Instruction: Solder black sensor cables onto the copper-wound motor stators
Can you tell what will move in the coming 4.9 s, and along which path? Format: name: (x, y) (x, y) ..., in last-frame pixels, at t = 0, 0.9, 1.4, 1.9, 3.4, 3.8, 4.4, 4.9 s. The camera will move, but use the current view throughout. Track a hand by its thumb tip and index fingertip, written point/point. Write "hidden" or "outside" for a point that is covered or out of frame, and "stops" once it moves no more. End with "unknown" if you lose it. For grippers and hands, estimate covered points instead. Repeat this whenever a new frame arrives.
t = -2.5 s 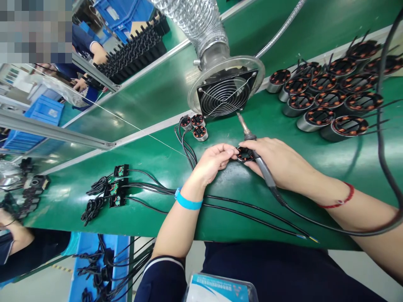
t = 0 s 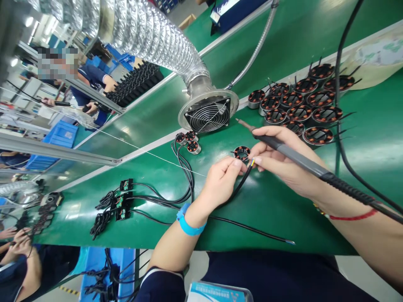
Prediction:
soldering iron: (288, 152) (263, 158) (277, 158) (278, 170) (257, 165) (252, 166) (252, 165) (257, 161)
black sensor cable: (230, 199) (211, 203) (175, 198) (181, 197) (209, 201) (179, 199) (209, 207) (210, 206)
left hand: (245, 157)/(245, 173) (226, 163)/(223, 166) (225, 164)/(225, 167) (225, 163)/(225, 167) (225, 160)/(226, 165) (226, 164)/(225, 167) (224, 162)/(223, 166) (231, 159)/(228, 165)
right hand: (249, 159)/(253, 134) (244, 159)/(240, 140) (249, 154)/(245, 146) (252, 164)/(249, 168) (240, 160)/(226, 146) (236, 161)/(225, 150) (234, 163)/(227, 149) (238, 160)/(231, 142)

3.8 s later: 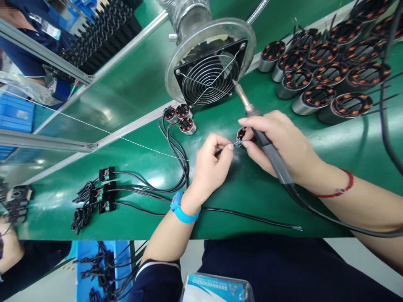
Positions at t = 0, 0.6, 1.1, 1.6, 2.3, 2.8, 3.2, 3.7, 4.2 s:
soldering iron: (268, 147) (269, 145) (274, 139) (269, 142) (256, 148) (259, 144) (320, 155) (304, 170) (304, 171)
black sensor cable: (171, 192) (210, 198) (211, 197) (214, 196) (211, 196) stops
left hand: (230, 145)/(229, 149) (226, 143)/(226, 147) (237, 138)/(233, 146) (236, 141)/(232, 151) (230, 141)/(226, 150) stops
right hand: (244, 141)/(232, 126) (242, 143)/(235, 124) (246, 140)/(240, 115) (244, 142)/(236, 120) (240, 146)/(227, 126) (239, 136)/(229, 119) (279, 146)/(273, 135) (266, 161)/(265, 158) (265, 163)/(264, 160)

